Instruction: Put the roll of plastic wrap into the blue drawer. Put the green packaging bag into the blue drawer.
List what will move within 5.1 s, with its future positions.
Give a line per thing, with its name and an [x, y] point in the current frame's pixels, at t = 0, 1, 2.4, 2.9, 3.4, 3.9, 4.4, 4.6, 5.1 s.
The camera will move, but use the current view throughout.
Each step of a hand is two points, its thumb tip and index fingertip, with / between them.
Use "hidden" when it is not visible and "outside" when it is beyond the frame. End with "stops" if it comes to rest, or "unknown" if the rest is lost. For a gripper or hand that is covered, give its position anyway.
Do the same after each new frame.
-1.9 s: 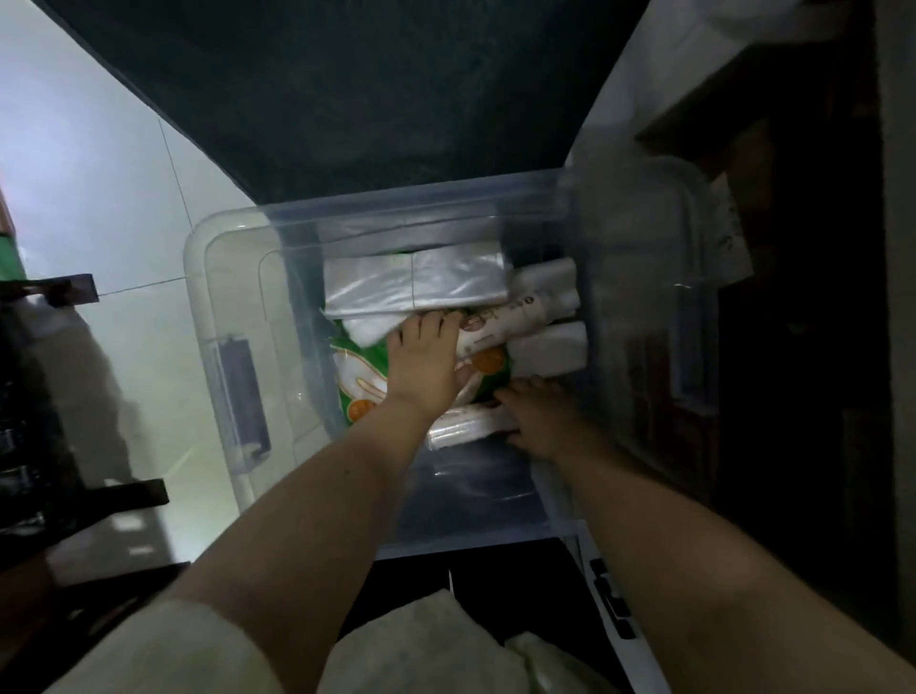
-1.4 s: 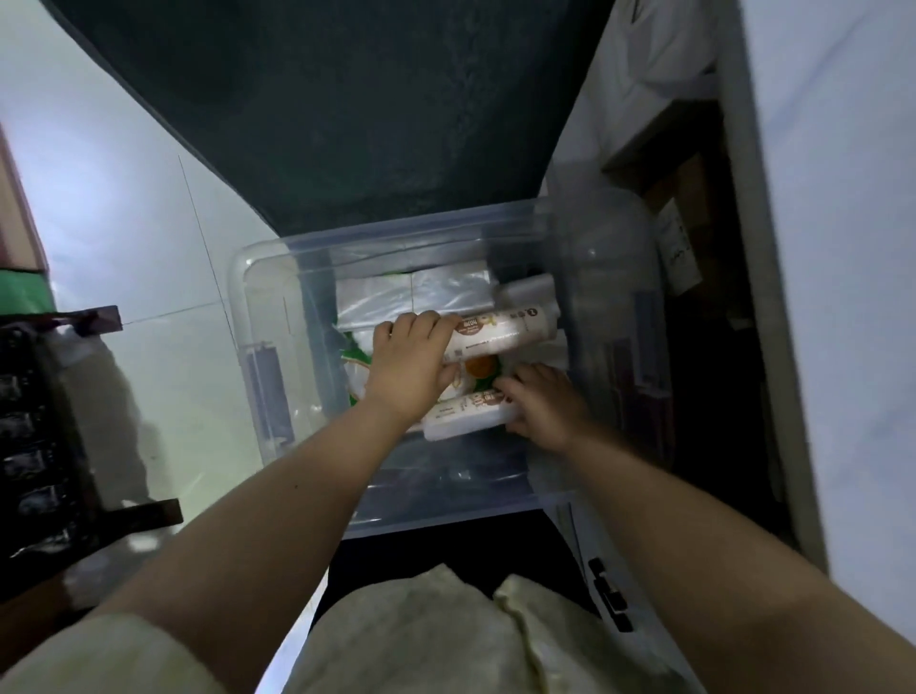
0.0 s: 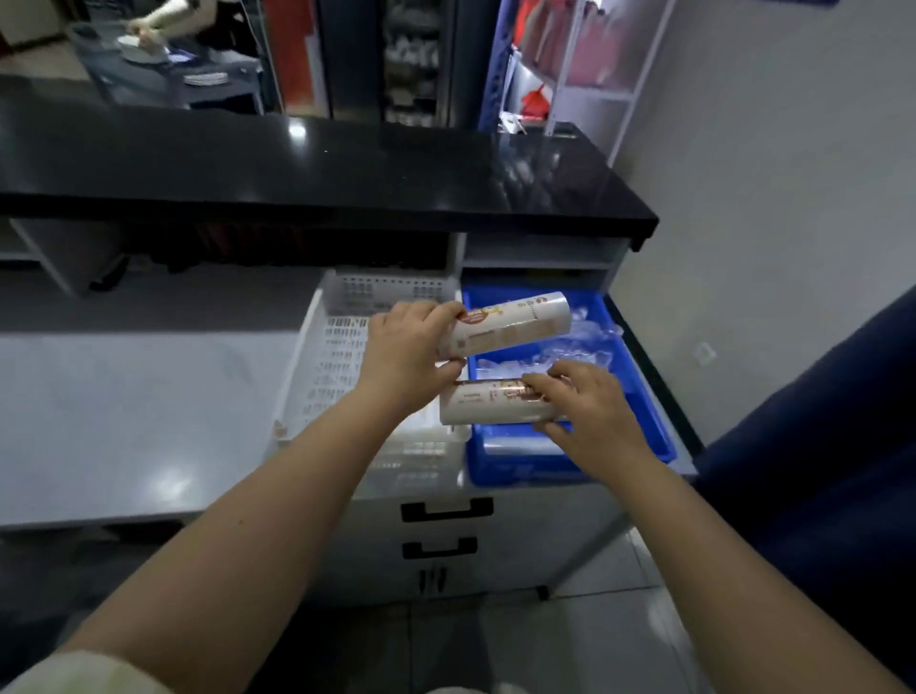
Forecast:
labelled plastic wrap roll: [490, 328] [520, 352] [548, 384] [579, 438] [530, 443] [530, 443] hidden hidden hidden
labelled plastic wrap roll: [504, 401] [558, 410] [590, 402] [590, 402] hidden hidden hidden hidden hidden
unlabelled plastic wrap roll: hidden [515, 446] [614, 363] [631, 393] [547, 413] [550, 416] [550, 416] hidden hidden
left hand: [460, 362]/[459, 309] [491, 380]/[490, 338] [511, 407]/[510, 360] [552, 439]/[556, 412] [475, 379]/[476, 351] [430, 430]/[423, 398] [24, 681]/outside outside outside
right hand: [541, 430]/[534, 379] [520, 442]/[505, 422] [609, 375]/[609, 332] [625, 401]/[623, 361] [555, 426]/[533, 390] [474, 423]/[461, 389] [150, 607]/[112, 581] outside outside

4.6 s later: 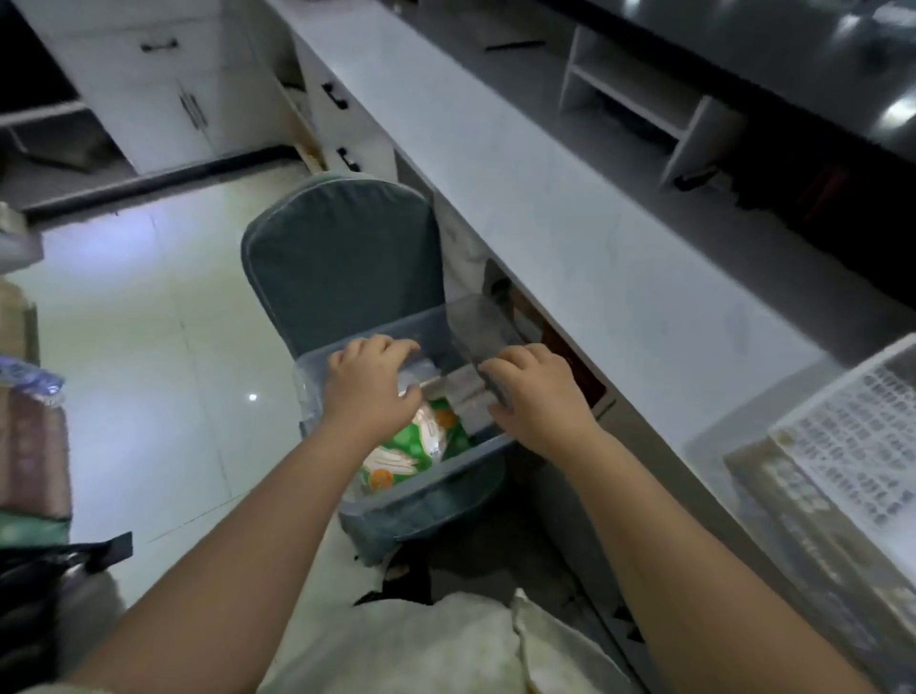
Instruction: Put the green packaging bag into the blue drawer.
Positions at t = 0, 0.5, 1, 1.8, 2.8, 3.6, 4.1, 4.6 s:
green pack of disposable gloves: [418, 432] [418, 432] [406, 419] [410, 419] [390, 374] [370, 358] [465, 296] [884, 424]
green pack of disposable gloves: [386, 468] [386, 468] hidden hidden [408, 444] [422, 393] [483, 345] outside
left hand: [414, 385]/[412, 348] [365, 399]/[364, 372] [393, 440]/[396, 416] [408, 438]/[415, 424] [381, 387]/[381, 379] [377, 360]/[386, 350] [466, 288]/[485, 279] outside
right hand: [491, 401]/[483, 362] [427, 393]/[424, 367] [429, 426]/[425, 404] [446, 404]/[441, 389] [420, 438]/[408, 415] [440, 408]/[429, 395] [500, 374]/[496, 352] outside

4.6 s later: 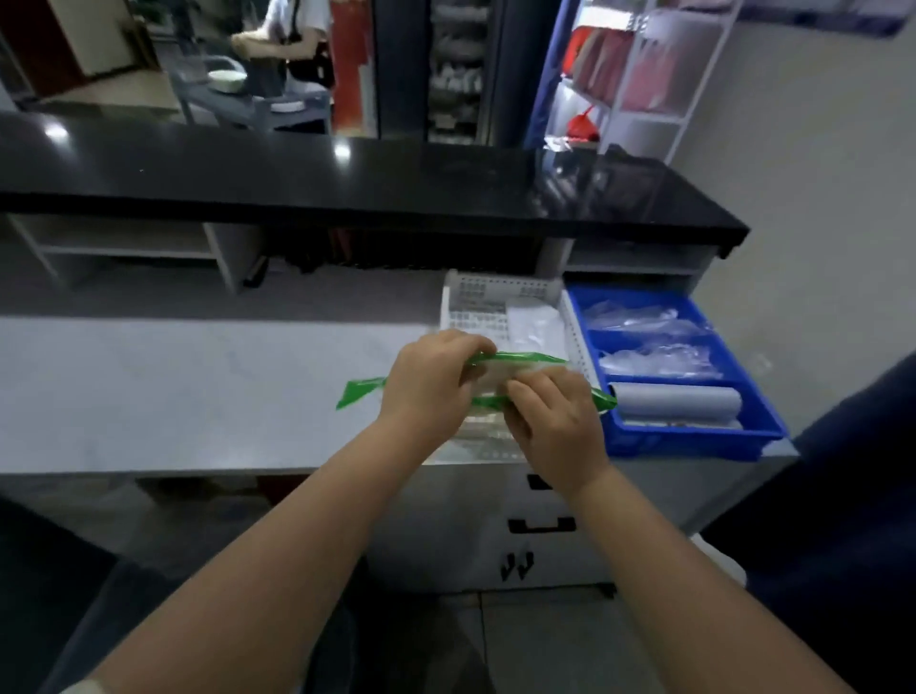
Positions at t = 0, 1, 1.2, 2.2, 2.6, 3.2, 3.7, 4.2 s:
green pack of disposable gloves: [465, 372] [660, 267] [660, 253] [650, 247] [651, 250] [673, 249] [685, 275] [669, 283]
green pack of disposable gloves: [504, 402] [688, 245] [680, 234] [665, 230] [668, 233] [688, 230] [701, 259] [685, 271]
loose clear plastic gloves: [641, 319] [641, 319] [641, 319] [611, 328] [610, 333] [646, 311] [662, 311] [660, 313]
left hand: [475, 363]/[488, 346] [639, 274]/[651, 247] [635, 258]/[648, 234] [632, 248]/[645, 229] [634, 251]/[646, 231] [653, 251]/[665, 227] [669, 277]/[680, 255] [655, 285]/[669, 267]
right hand: [509, 392]/[510, 388] [712, 325]/[709, 308] [688, 324]/[683, 309] [635, 335]/[613, 321] [638, 338]/[626, 336] [682, 325]/[676, 313] [700, 329]/[697, 317] [686, 328]/[687, 316]

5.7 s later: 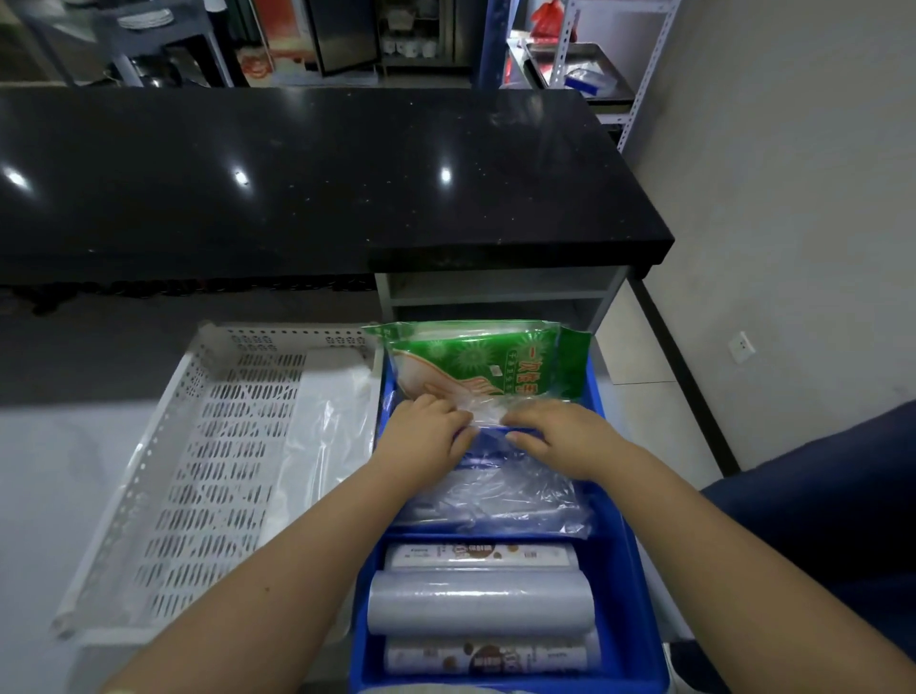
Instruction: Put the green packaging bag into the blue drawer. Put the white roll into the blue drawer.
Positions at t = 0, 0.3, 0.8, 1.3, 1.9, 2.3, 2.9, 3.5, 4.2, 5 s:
left hand: [473, 426]/[466, 419] [474, 430]/[470, 419] [444, 397]/[446, 372] [168, 523]/[152, 487] outside outside outside outside outside outside
right hand: [507, 435]/[502, 420] [491, 437]/[499, 423] [500, 409]/[491, 383] [243, 529]/[203, 485] outside outside outside outside outside outside

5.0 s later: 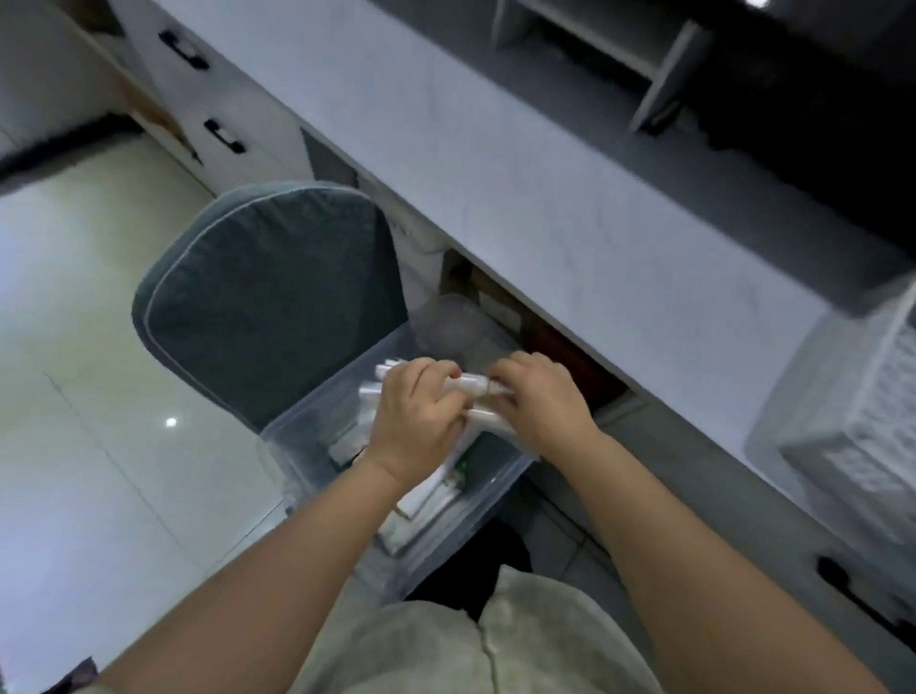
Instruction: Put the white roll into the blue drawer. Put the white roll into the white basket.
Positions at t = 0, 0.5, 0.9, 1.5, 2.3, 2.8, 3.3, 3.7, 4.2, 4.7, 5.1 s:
short bundle of white plastic bags: [461, 389] [914, 448] outside outside outside outside outside outside stops
left hand: [454, 402]/[459, 402] [842, 433]/[906, 403] outside outside outside outside outside outside outside outside outside
right hand: [492, 393]/[485, 374] outside outside outside outside outside outside outside outside outside outside

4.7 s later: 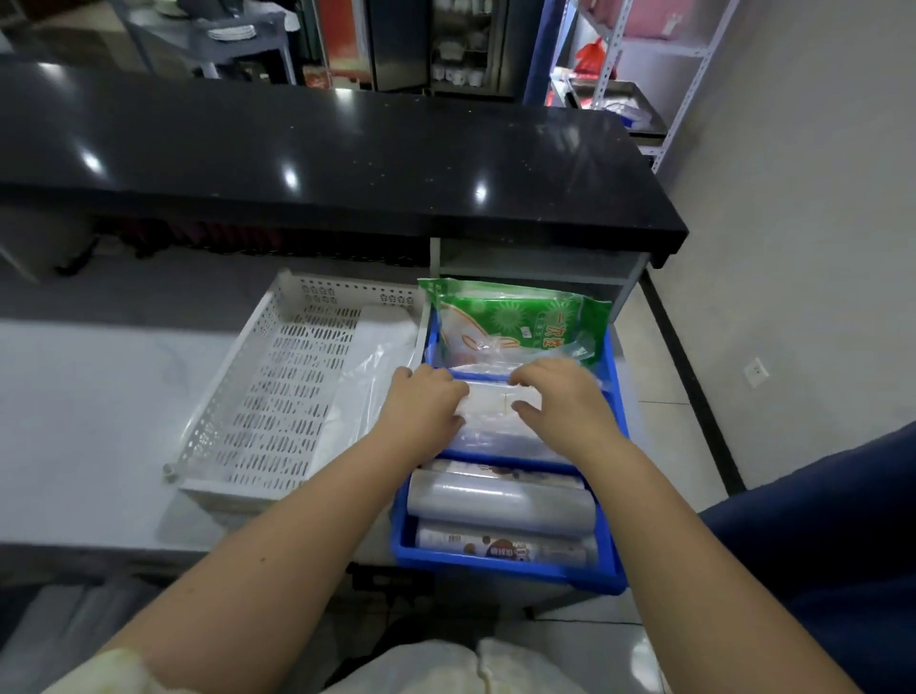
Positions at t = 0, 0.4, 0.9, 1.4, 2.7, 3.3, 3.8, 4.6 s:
long bundle of white plastic bags: hidden outside outside outside [56, 689] outside outside [232, 307]
left hand: [461, 412]/[461, 391] [206, 451]/[194, 422] outside outside outside/[4, 693] outside outside outside
right hand: [514, 403]/[510, 381] [271, 445]/[254, 425] outside outside [62, 685]/outside outside outside [267, 319]/[257, 303]

